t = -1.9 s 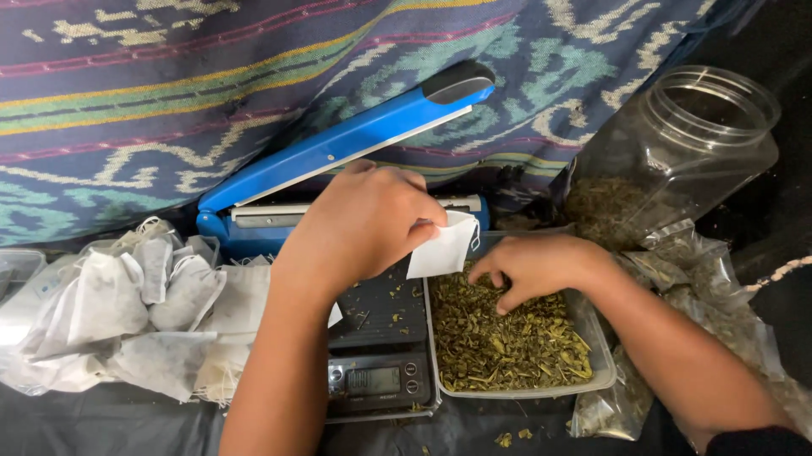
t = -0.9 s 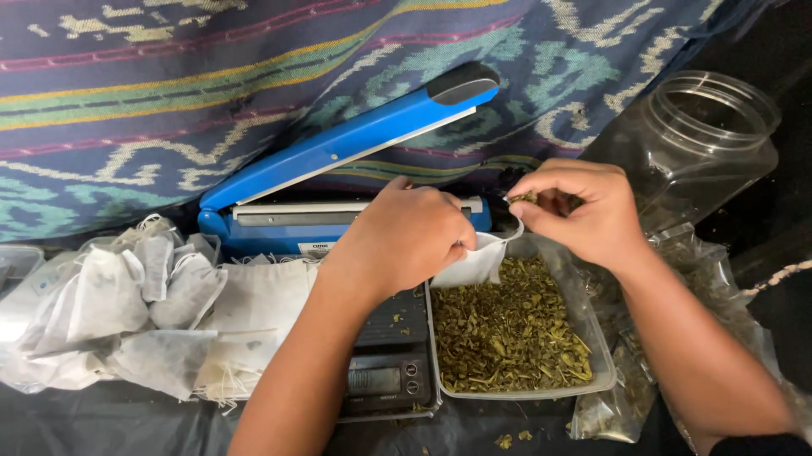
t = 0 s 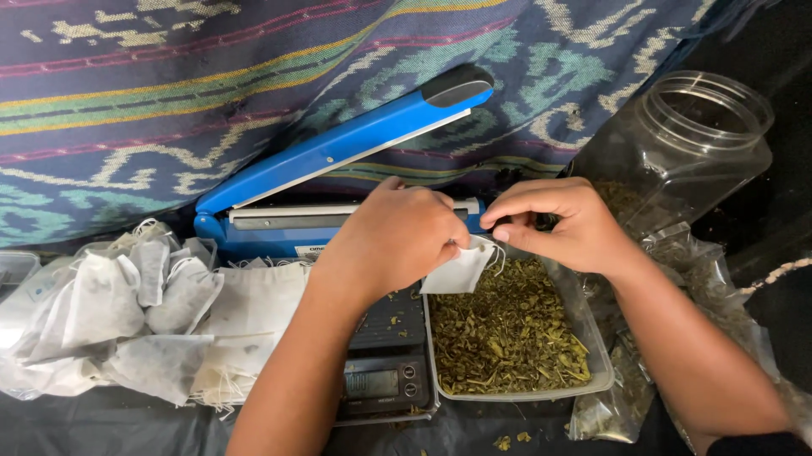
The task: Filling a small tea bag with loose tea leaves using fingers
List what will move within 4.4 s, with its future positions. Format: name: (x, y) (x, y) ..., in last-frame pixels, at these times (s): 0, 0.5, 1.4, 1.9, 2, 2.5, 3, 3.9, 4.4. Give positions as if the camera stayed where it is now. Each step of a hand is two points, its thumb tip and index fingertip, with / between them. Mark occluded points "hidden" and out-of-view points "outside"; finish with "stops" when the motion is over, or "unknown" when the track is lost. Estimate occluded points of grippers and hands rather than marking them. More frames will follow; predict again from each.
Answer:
small white drawstring tea bag: (458, 267) (443, 252) (456, 264) (467, 270) (467, 254) (447, 243) (449, 255) (457, 260) (461, 268)
left hand: (456, 243)/(446, 258) (435, 225)/(424, 239) (451, 240)/(445, 250) (457, 243)/(450, 253) (453, 241)/(445, 249) (438, 225)/(429, 238) (444, 230)/(432, 242) (449, 236)/(443, 245) (459, 246)/(450, 254)
right hand: (493, 231)/(484, 221) (485, 335)/(469, 319) (493, 236)/(487, 222) (489, 258)/(474, 253) (492, 248)/(468, 217) (480, 354)/(452, 325) (498, 298)/(480, 282) (506, 267)/(494, 259) (494, 238)/(468, 209)

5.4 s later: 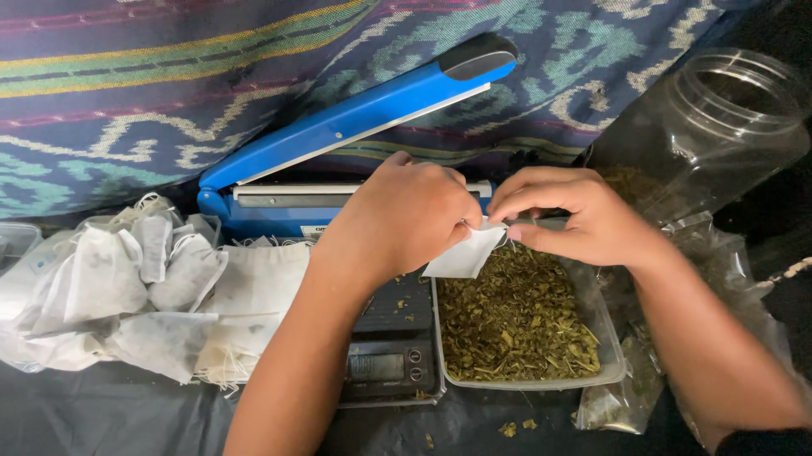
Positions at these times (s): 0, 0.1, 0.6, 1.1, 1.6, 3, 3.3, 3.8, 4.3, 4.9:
small white drawstring tea bag: (466, 252) (466, 250) (446, 229) (453, 237) (470, 255) (462, 253) (459, 253) (456, 249) (462, 251) (448, 240)
left hand: (466, 222)/(456, 232) (464, 223)/(452, 235) (440, 209)/(431, 219) (454, 214)/(442, 226) (473, 230)/(463, 243) (465, 228)/(453, 239) (461, 224)/(447, 239) (453, 221)/(444, 236) (463, 226)/(455, 241) (448, 219)/(441, 226)
right hand: (507, 227)/(485, 217) (502, 246)/(481, 232) (480, 279)/(466, 257) (493, 276)/(492, 268) (505, 224)/(494, 208) (509, 209)/(497, 195) (503, 219)/(486, 193) (494, 300)/(493, 296) (498, 218)/(493, 182) (488, 332)/(479, 323)

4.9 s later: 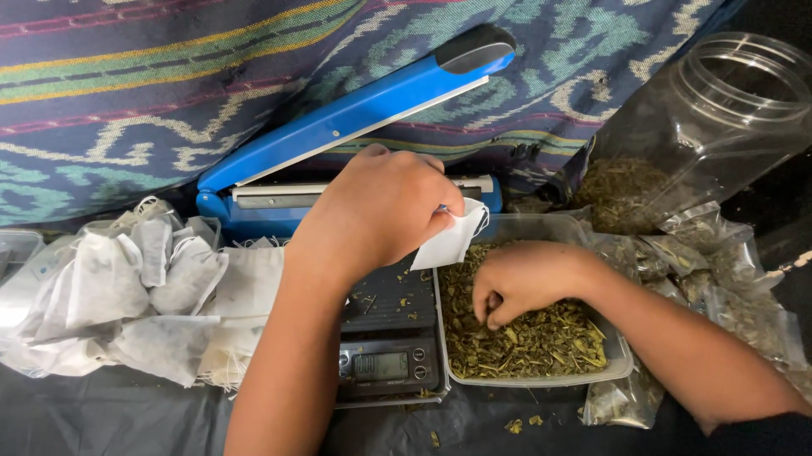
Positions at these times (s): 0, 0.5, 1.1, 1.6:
small white drawstring tea bag: (449, 238) (450, 239) (451, 240) (464, 253)
left hand: (448, 217)/(441, 224) (449, 214)/(448, 225) (453, 215)/(443, 228) (458, 220)/(450, 252)
right hand: (491, 330)/(483, 321) (492, 329)/(485, 321) (496, 305)/(498, 303) (502, 220)/(489, 204)

